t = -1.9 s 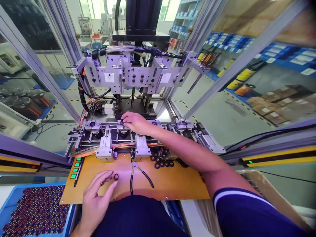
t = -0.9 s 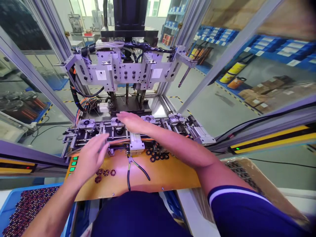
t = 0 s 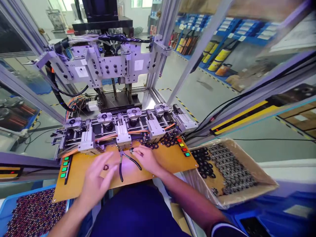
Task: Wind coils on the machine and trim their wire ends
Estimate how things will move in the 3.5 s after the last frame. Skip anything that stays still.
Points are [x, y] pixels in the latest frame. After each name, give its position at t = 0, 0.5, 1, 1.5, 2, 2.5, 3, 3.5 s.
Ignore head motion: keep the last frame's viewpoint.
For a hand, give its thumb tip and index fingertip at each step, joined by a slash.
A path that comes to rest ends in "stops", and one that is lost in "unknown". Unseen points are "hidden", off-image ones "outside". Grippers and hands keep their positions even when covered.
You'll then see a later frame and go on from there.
bare steel stator core: [132, 151] [124, 164] [134, 108] [133, 108] [134, 109] stops
bare steel stator core: hidden hidden hidden hidden hidden [142, 146] [140, 168] [135, 163]
left hand: [116, 165]/[115, 151] [122, 177]/[119, 162] [119, 180]/[117, 169] [119, 180]/[118, 171] [125, 172]/[125, 165] [148, 154]/[147, 149] [139, 169]/[134, 164] [134, 163]/[137, 159]
right hand: [132, 151]/[132, 154] [127, 157]/[126, 160] [135, 110]/[133, 111] [137, 108]/[134, 112] unknown

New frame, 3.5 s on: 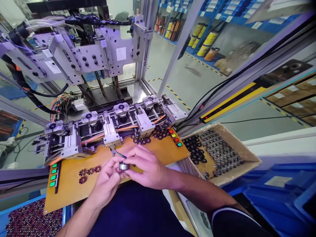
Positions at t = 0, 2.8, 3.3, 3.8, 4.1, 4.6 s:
bare steel stator core: [124, 166] [149, 102] [149, 102] hidden hidden hidden
red-wire wound stator: [83, 180] [80, 183] [89, 213] outside outside outside
left hand: [121, 168]/[125, 161] [85, 186]/[78, 179] unknown
right hand: [127, 170]/[121, 166] [178, 145]/[178, 148] [179, 139]/[181, 141] unknown

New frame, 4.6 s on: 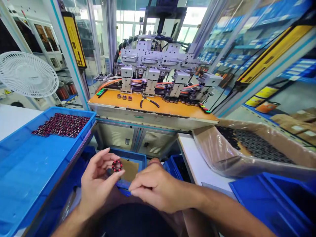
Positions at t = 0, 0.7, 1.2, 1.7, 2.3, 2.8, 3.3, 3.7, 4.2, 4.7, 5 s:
red-wire wound stator: [117, 166] [134, 155] [134, 158] [137, 163] [139, 165] [140, 168] [139, 167] [140, 166] [140, 164] [141, 160] [140, 158]
left hand: [122, 170]/[110, 149] [131, 162]/[125, 141] [135, 163]/[136, 154] [136, 168]/[138, 159] [138, 171]/[140, 160] [138, 175]/[141, 163] [140, 176]/[141, 164] [140, 175]/[142, 166] [139, 174]/[142, 164] [143, 172]/[142, 155] [139, 165]/[139, 157]
right hand: [132, 189]/[133, 197] [138, 155]/[141, 158] [138, 154]/[142, 160] [142, 158]/[147, 161] [143, 161]/[145, 162] [145, 163]/[145, 168] [147, 167]/[149, 171] [147, 169]/[146, 162] [148, 165]/[147, 164] [148, 159]/[146, 162] [148, 159]/[146, 161]

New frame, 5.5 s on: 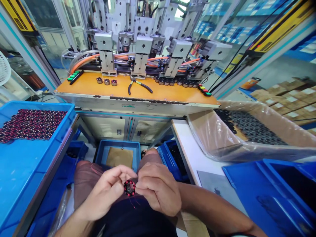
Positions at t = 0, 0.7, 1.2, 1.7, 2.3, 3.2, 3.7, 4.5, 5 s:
red-wire wound stator: [130, 188] [128, 197] [125, 192] [122, 178] [121, 172] [125, 166] [125, 167] [119, 169] [115, 174]
left hand: [122, 188]/[133, 177] [122, 192]/[133, 188] [108, 190]/[126, 184] [111, 188]/[110, 173] [120, 177]/[113, 175] [109, 159]/[111, 156] [124, 174]/[122, 159] [117, 176]/[122, 167] [113, 182]/[119, 178]
right hand: [139, 187]/[136, 189] [139, 191]/[134, 195] [136, 187]/[133, 191] [131, 168]/[132, 177] [130, 163]/[132, 171] [124, 174]/[123, 164] [132, 176]/[126, 170] [150, 167]/[146, 164] [122, 169]/[129, 176]

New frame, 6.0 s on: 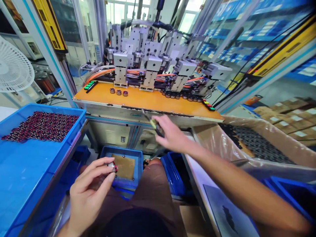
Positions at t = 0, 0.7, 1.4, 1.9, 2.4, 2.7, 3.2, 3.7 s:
red-wire wound stator: [113, 167] [120, 170] [121, 171] [120, 173] [120, 176] [120, 177] [117, 174] [90, 191]
black and green cutting pliers: [153, 123] [141, 188] [140, 187] [146, 190] [141, 192] [141, 193] [141, 184] [144, 97]
left hand: [111, 174]/[114, 170] [118, 178]/[122, 172] [118, 179]/[122, 173] [116, 183]/[109, 178] [113, 187]/[110, 183] [114, 188]/[110, 184] [115, 182]/[109, 176] [88, 193]/[89, 184]
right hand: [156, 136]/[151, 121] [150, 217]/[133, 179] [147, 211]/[131, 182] [160, 219]/[142, 181] [155, 223]/[134, 208] [152, 223]/[135, 210] [147, 208]/[132, 188] [145, 103]/[143, 93]

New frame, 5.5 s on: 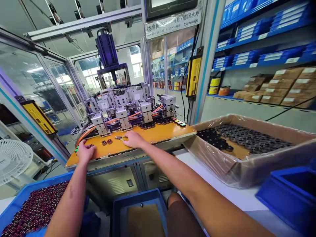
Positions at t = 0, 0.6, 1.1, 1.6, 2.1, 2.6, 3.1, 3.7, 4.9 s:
copper-wire wound stator: [90, 146] [109, 233] outside outside outside outside outside outside outside
left hand: [92, 141]/[89, 140] outside/[97, 214] outside/[109, 222] outside/[111, 229] outside outside outside outside outside
right hand: [123, 141]/[124, 138] [121, 227]/[116, 216] outside outside outside outside outside outside outside

